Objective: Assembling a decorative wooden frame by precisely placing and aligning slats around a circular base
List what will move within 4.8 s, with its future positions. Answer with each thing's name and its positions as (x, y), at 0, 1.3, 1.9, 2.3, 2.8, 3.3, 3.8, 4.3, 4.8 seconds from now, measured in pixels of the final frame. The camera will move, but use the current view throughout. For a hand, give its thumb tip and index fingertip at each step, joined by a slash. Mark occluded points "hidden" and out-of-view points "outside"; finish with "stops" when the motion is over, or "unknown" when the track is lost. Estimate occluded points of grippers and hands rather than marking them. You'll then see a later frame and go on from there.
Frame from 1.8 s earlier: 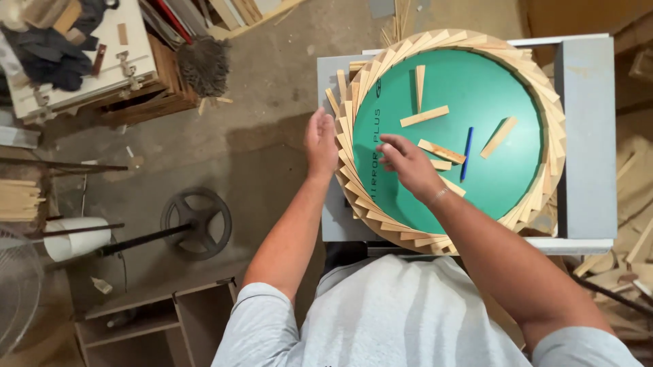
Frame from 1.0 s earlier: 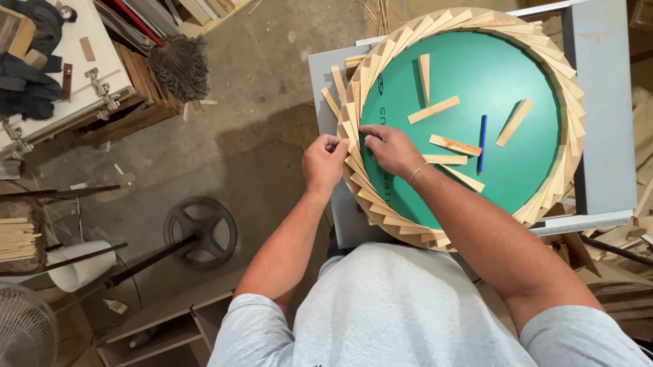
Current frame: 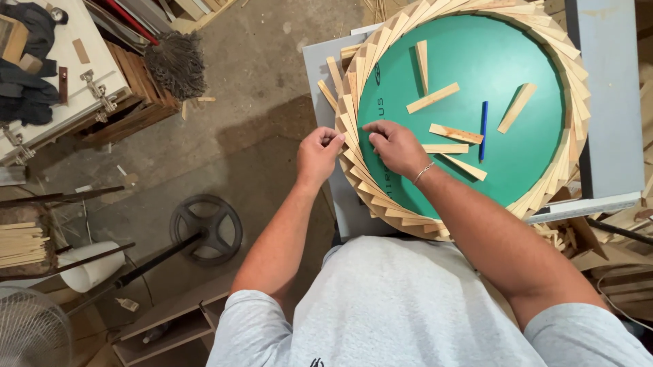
left hand: (342, 138)/(340, 138) (356, 163)/(357, 133) (354, 160)/(357, 132) (355, 161)/(356, 133) (355, 165)/(356, 132) (354, 165)/(357, 133) (353, 166)/(356, 133) (340, 108)/(341, 99) (348, 98)/(345, 74)
right hand: (373, 135)/(365, 129) (368, 150)/(358, 141) (358, 96)/(353, 67) (355, 99)/(346, 70) (370, 116)/(363, 114) (367, 125)/(359, 119) (361, 123)/(359, 121) (364, 132)/(358, 122) (365, 131)/(359, 117)

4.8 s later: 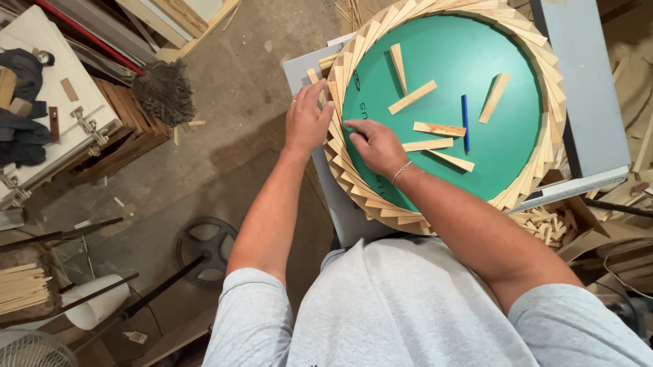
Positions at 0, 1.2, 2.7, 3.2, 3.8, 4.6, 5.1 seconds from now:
left hand: (331, 105)/(325, 82) (338, 128)/(338, 105) (325, 69)/(331, 50) (348, 23)/(358, 18) outside outside/(414, 11) outside
right hand: (352, 134)/(344, 122) (354, 119)/(347, 105) (366, 130)/(361, 115) (454, 217)/(447, 207) (494, 252)/(487, 241) (523, 253)/(516, 243) (520, 251)/(514, 242)

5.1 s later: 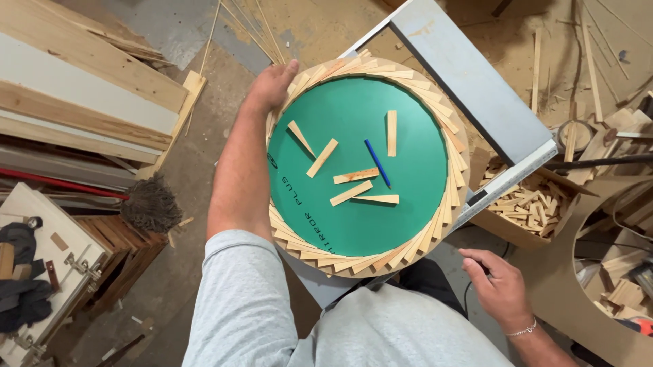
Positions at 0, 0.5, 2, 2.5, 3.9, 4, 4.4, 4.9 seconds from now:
left hand: (295, 61)/(292, 72) (284, 162)/(283, 155) outside outside (286, 260)/(291, 255) (285, 256)/(292, 251) (288, 255)/(293, 251) (280, 248)/(283, 248)
right hand: (467, 261)/(460, 253) (473, 252)/(467, 244) outside (560, 356)/(538, 356) (410, 294)/(408, 282) (412, 292)/(411, 278) (418, 277)/(417, 263) (469, 223)/(462, 218)

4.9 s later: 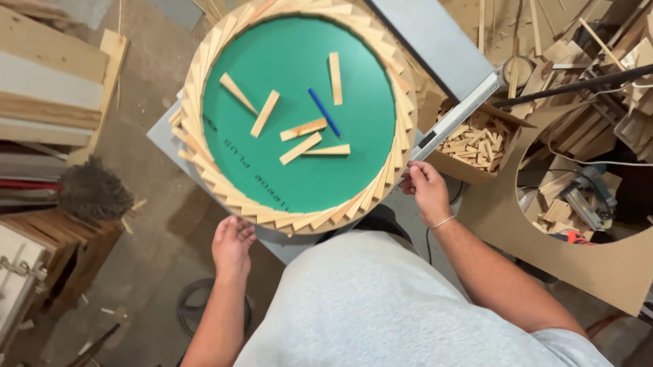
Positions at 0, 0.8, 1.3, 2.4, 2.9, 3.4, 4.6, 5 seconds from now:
plain pale wooden wedge: (301, 148) (301, 148) (301, 148) (301, 148) (301, 148) (276, 157) (263, 250) (268, 242)
left hand: (232, 219)/(236, 218) (230, 219)/(234, 219) (234, 218)/(241, 218) (236, 217)/(242, 213) (240, 233)/(240, 225) (221, 243)/(224, 238) (267, 261)/(260, 256) (273, 249)/(264, 255)
right hand: (414, 168)/(408, 164) (418, 107)/(415, 105) (414, 106)/(412, 104) (412, 114)/(410, 105) (322, 153)/(318, 139) (276, 160)/(281, 156) (272, 229)/(264, 221) (282, 233)/(278, 227)

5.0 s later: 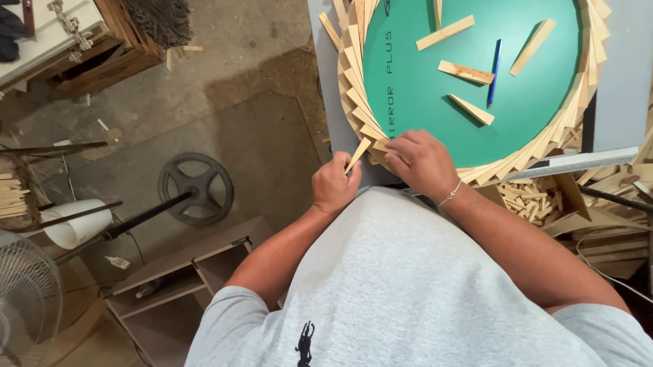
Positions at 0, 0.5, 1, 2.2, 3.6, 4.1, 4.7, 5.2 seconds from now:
wooden wedge with orange-brown stain: (466, 72) (466, 72) (466, 72) (466, 72) (458, 71) (445, 133) (411, 168) (421, 188)
left hand: (359, 165)/(348, 164) (364, 169)/(358, 147) (359, 165)/(361, 146) (358, 161)/(361, 144) (372, 143)/(354, 153) stops
right hand: (387, 155)/(387, 147) (386, 154)/(383, 145) (389, 152)/(384, 144) (390, 149)/(388, 149) (456, 71)/(467, 66) (440, 141)/(443, 126) (416, 190)/(415, 175) (413, 203)/(423, 180)

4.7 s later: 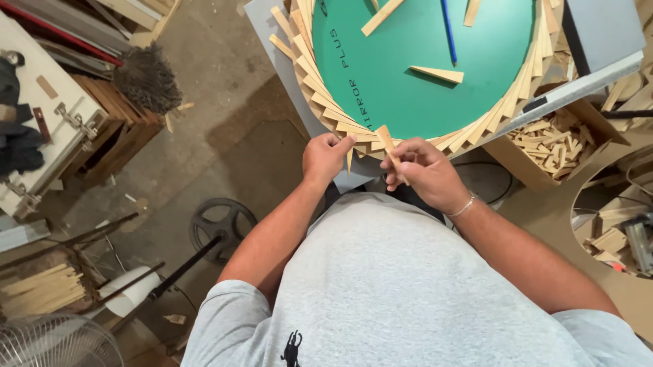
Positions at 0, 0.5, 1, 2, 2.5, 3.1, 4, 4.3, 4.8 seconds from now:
wooden wedge with orange-brown stain: (391, 149) (410, 165) (375, 175) (366, 166) stops
right hand: (402, 168)/(396, 153) (406, 182)/(408, 157) (376, 178)/(367, 178) (364, 163)/(361, 170) (362, 174)/(358, 168) (363, 181)/(361, 172) (366, 177)/(362, 168) stops

